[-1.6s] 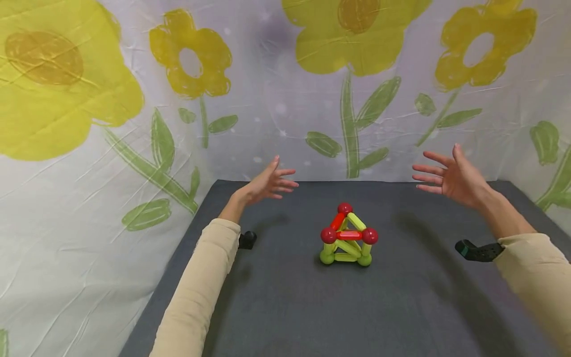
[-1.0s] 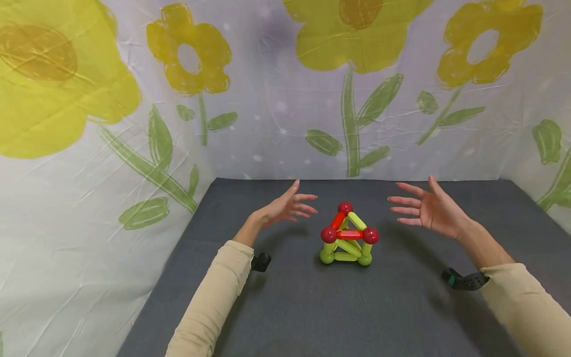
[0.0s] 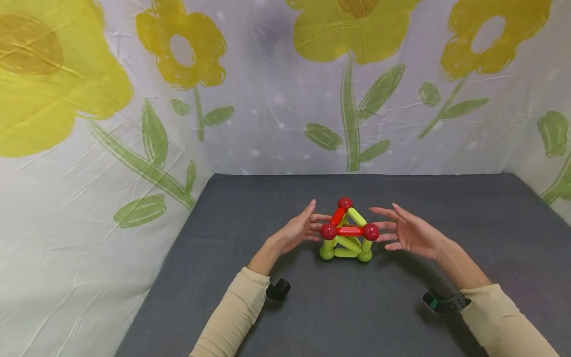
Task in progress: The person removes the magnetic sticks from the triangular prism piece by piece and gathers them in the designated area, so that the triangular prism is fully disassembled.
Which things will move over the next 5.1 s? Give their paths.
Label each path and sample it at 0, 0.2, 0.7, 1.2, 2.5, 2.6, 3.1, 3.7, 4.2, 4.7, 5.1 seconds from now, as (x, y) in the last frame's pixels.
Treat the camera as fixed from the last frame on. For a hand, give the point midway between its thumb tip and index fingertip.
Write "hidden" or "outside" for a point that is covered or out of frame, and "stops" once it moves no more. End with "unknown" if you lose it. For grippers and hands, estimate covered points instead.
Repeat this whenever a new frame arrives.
red magnetic ball: (371, 232) (371, 232) (371, 232) (357, 224) stops
left hand: (318, 210) (320, 212) (316, 214) (315, 220) stops
right hand: (373, 209) (369, 213) (359, 215) (353, 218) (347, 224) (347, 224) (347, 224) (349, 221) stops

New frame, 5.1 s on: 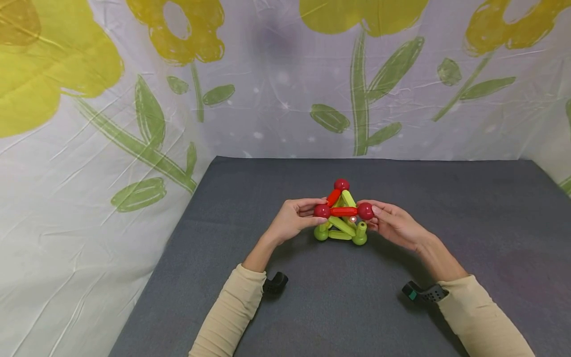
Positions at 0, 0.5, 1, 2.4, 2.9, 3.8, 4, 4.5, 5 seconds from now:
red magnetic ball: (365, 210) (378, 202) (381, 196) (394, 181) (391, 176) stops
right hand: (356, 208) (367, 199) (377, 192) (387, 176) (384, 171) (391, 166) (396, 165) (399, 167) (392, 175)

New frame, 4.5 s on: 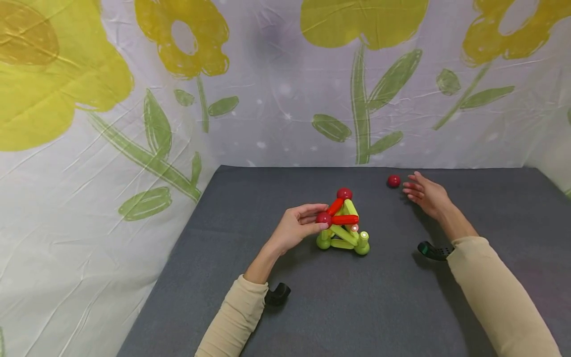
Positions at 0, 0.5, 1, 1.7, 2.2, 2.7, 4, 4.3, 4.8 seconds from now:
short lime-green magnetic stick: (351, 208) (351, 208) (351, 208) (351, 208) (351, 209) (354, 212) (386, 205) (396, 201) (404, 197)
right hand: (401, 174) (393, 182) (370, 196) (345, 205) (341, 206) (342, 206) (380, 199) (390, 196) (399, 192)

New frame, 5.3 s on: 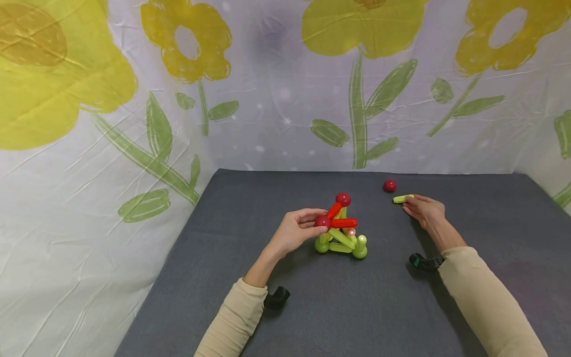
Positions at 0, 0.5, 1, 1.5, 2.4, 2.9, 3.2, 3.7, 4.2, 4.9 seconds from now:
short red magnetic stick: (344, 223) (344, 223) (344, 223) (344, 223) (344, 223) (344, 223) (344, 223) (342, 222) (342, 221) (354, 209)
right hand: (400, 195) (399, 195) (401, 195) (406, 190) (365, 196) (343, 203) (332, 214) (326, 226) (328, 228) (339, 203)

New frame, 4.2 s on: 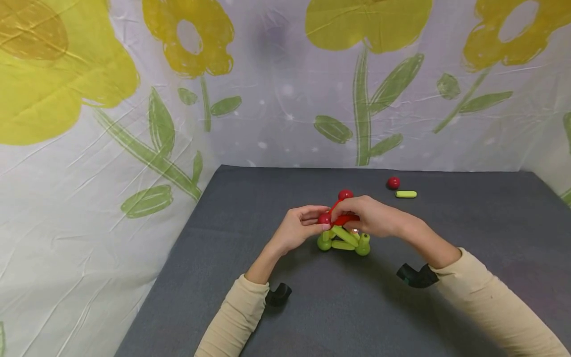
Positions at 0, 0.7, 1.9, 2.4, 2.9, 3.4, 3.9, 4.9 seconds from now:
short red magnetic stick: (345, 219) (357, 207) (402, 194) (408, 199) stops
right hand: (330, 226) (342, 201) (395, 190) (402, 196) (403, 198) (407, 197) (408, 199) (362, 210)

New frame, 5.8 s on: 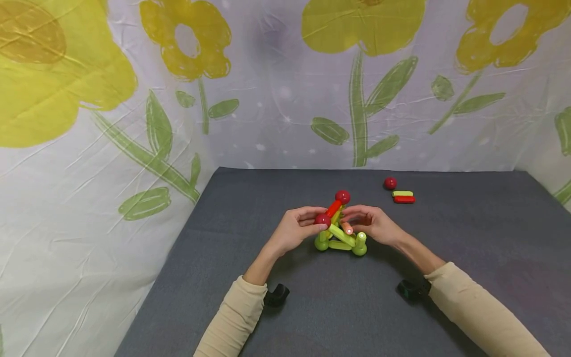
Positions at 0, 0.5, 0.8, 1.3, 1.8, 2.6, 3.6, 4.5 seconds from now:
long peach magnetic stick: (347, 227) (346, 228) (350, 226) (359, 216) (361, 211) (379, 201) (400, 204) (403, 203)
right hand: (339, 221) (335, 223) (339, 220) (348, 212) (346, 207) (368, 196) (401, 197) (410, 201)

